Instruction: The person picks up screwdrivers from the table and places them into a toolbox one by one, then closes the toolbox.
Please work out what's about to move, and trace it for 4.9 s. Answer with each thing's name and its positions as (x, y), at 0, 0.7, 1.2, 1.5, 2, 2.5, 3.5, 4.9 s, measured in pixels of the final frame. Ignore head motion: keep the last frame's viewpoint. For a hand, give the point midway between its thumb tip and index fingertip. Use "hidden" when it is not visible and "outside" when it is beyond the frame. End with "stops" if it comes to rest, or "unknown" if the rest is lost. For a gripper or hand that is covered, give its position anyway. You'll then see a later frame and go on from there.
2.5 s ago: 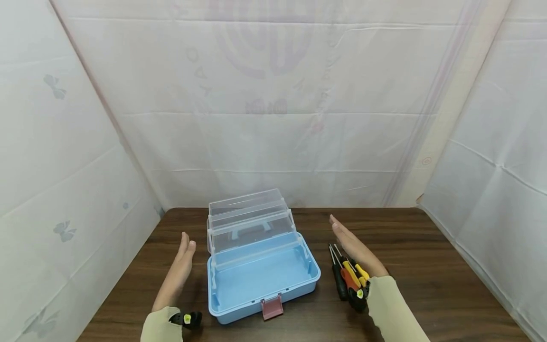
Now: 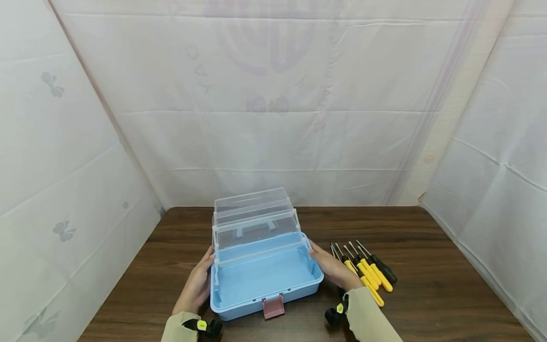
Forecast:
blue toolbox with clear lid: (262, 260) (267, 260) (273, 259) (277, 259) (282, 259) stops
left hand: (204, 252) (212, 249) (220, 245) (224, 244) (231, 242) (230, 244) stops
right hand: (301, 244) (306, 247) (313, 250) (317, 251) (324, 253) (324, 253) (325, 252) (347, 250)

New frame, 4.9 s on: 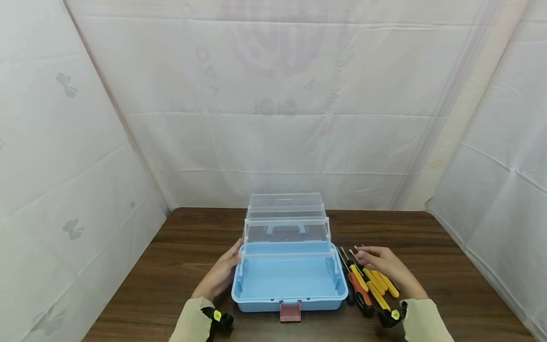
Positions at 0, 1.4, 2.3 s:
right hand: (353, 253) (352, 294) (353, 298)

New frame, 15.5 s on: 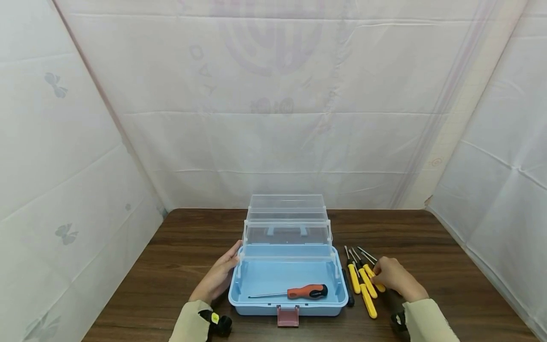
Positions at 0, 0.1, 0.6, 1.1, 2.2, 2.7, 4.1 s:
yellow and black screwdriver: (370, 273) (370, 272) (370, 271) (370, 271) (367, 260) (364, 254) (353, 246)
right hand: (367, 282) (367, 282) (367, 281) (367, 280) (367, 270) (364, 264) (351, 251)

